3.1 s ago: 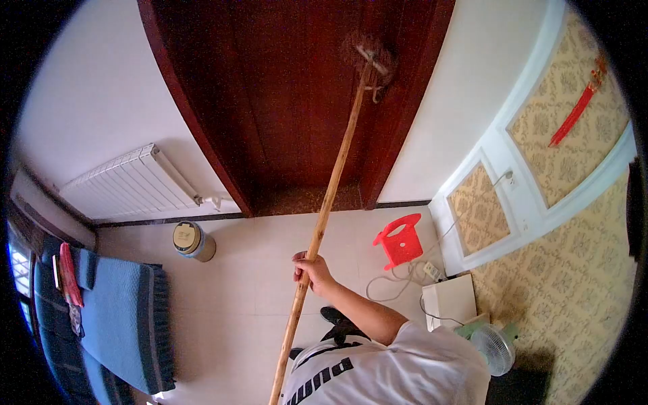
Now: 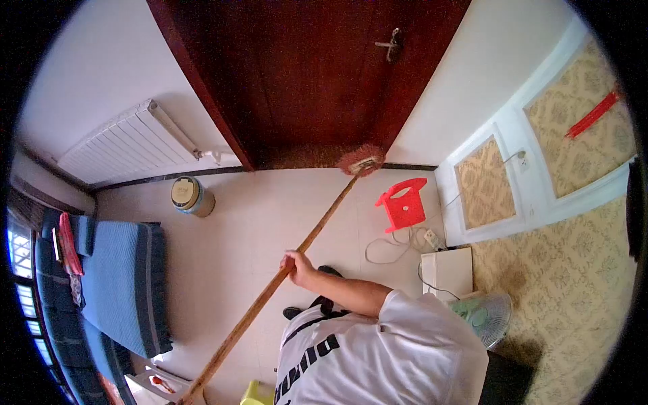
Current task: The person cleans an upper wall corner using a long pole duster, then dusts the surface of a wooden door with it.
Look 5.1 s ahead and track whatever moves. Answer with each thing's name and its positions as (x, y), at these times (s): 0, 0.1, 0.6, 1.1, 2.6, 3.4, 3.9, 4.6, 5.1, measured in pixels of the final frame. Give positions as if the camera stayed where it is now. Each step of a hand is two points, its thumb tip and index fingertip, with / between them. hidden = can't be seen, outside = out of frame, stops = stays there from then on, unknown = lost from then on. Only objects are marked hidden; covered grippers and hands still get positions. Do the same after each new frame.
long wooden pole duster: hidden (292, 264) (315, 247) (314, 249) (337, 253) (346, 258) (349, 262) (342, 274) (355, 272)

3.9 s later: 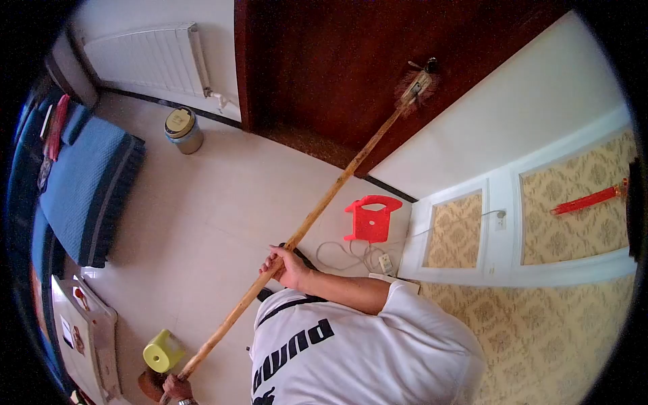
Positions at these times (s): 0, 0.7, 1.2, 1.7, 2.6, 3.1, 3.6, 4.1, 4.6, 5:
long wooden pole duster: (300, 233) (288, 243) (301, 245) (288, 254) (294, 240) (296, 242) (301, 246) (284, 246) (296, 240) (297, 245)
left hand: (179, 375)/(176, 378) (150, 382)/(145, 384) (173, 385)/(171, 388) (175, 387)/(174, 390) (211, 338)/(213, 343) (211, 351)/(214, 355) (215, 377)/(212, 380) (215, 369)/(214, 373) (247, 348)/(246, 348) (248, 354)/(248, 356)
right hand: (272, 246)/(276, 256) (250, 263)/(255, 272) (260, 269)/(263, 282) (272, 253)/(275, 261) (303, 214)/(304, 218) (300, 222)/(301, 225) (295, 231)/(299, 238) (286, 226)/(289, 229) (299, 215)/(301, 218) (299, 223)/(301, 225)

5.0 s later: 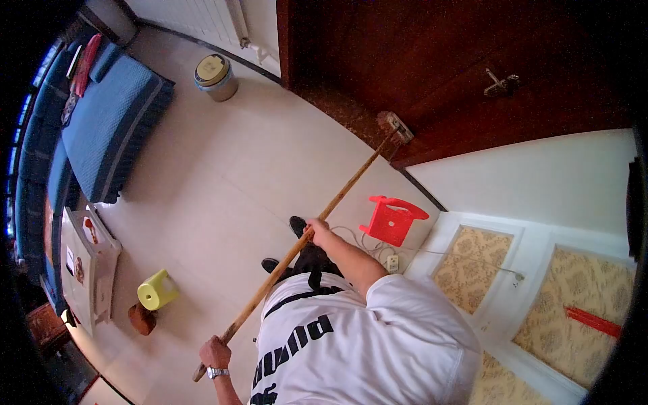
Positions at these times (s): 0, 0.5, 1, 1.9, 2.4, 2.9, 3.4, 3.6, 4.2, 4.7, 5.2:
long wooden pole duster: (297, 249) (307, 248) (306, 256) (323, 241) (313, 242) (302, 207) (278, 204) (291, 181) (289, 222) (309, 205) (300, 231)
left hand: (220, 345)/(220, 346) (214, 357)/(213, 359) (212, 353)/(211, 354) (208, 347)/(207, 346) (210, 348)/(209, 348) (215, 347)/(214, 348) (218, 311)/(215, 312) (219, 314)/(217, 314) (217, 359)/(216, 359) (222, 351)/(221, 349) (221, 355)/(221, 356)
right hand: (307, 220)/(310, 222) (289, 254)/(292, 255) (282, 268)/(285, 269) (271, 289)/(270, 293) (275, 272)/(276, 276) (250, 272)/(251, 277) (255, 155)/(271, 178) (256, 184)/(269, 197) (258, 253)/(259, 259) (261, 265)/(262, 267) (269, 259)/(269, 263)

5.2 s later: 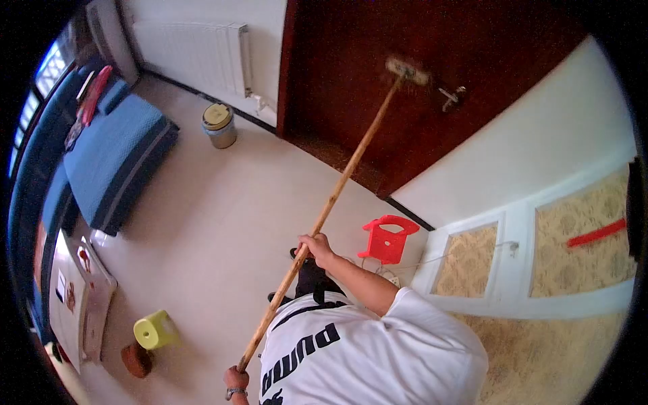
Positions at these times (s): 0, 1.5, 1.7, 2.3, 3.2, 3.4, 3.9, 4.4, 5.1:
long wooden pole duster: (323, 217) (293, 209) (292, 225) (321, 184) (326, 139) (306, 164) (266, 206) (258, 194) (275, 222)
left hand: (241, 371)/(240, 373) (209, 327)/(206, 330) (208, 364)/(206, 366) (225, 370)/(224, 372) (229, 350)/(226, 352) (222, 372)/(223, 376) (189, 367)/(185, 369) (180, 280)/(182, 282) (212, 345)/(211, 348)
right hand: (300, 238)/(300, 243) (298, 187)/(302, 192) (290, 208)/(294, 213) (286, 210)/(290, 220) (280, 167)/(284, 173) (269, 200)/(273, 204) (264, 192)/(265, 197) (278, 168)/(280, 170) (277, 207)/(280, 209)

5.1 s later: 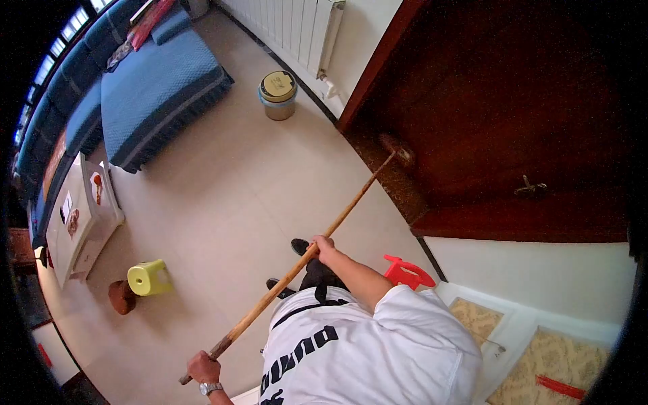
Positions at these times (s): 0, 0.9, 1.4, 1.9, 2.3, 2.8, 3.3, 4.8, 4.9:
long wooden pole duster: (304, 260) (330, 219) (316, 237) (283, 261) (292, 259) (310, 243) (351, 181) (418, 85) (432, 80)
left hand: (207, 358)/(206, 361) (228, 383)/(224, 383) (230, 394)/(227, 397) (225, 384)/(222, 388) (239, 368)/(238, 371) (243, 376)/(240, 379) (240, 350)/(237, 353) (261, 319)/(258, 317) (265, 319)/(261, 318)
right hand: (311, 237)/(314, 239) (284, 281)/(287, 278) (274, 287)/(277, 288) (286, 236)/(289, 238) (302, 218)/(305, 220) (296, 252)/(298, 254) (298, 258)/(303, 253) (351, 152)/(357, 159) (370, 135)/(376, 142)

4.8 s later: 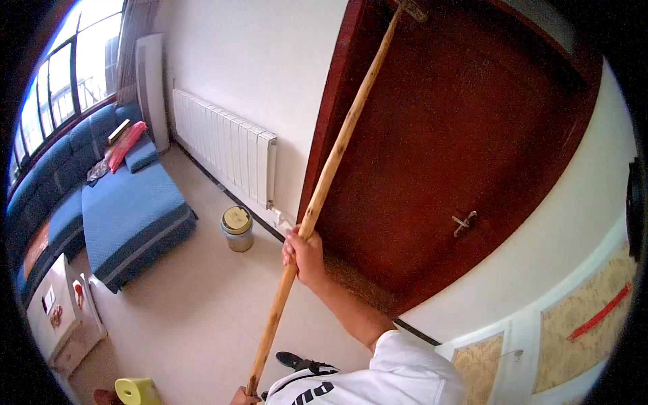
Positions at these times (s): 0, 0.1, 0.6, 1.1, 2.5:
long wooden pole duster: (322, 188) (327, 182) (321, 171) (329, 193) (383, 259)
left hand: (259, 398)/(255, 398) (262, 395)/(258, 394) (249, 368)/(245, 373) (257, 388)/(256, 392) (256, 381)/(253, 380)
right hand: (287, 233)/(291, 237) (294, 221)/(299, 224) (298, 190)/(302, 195) (303, 218)/(305, 222) (384, 233)/(386, 232)

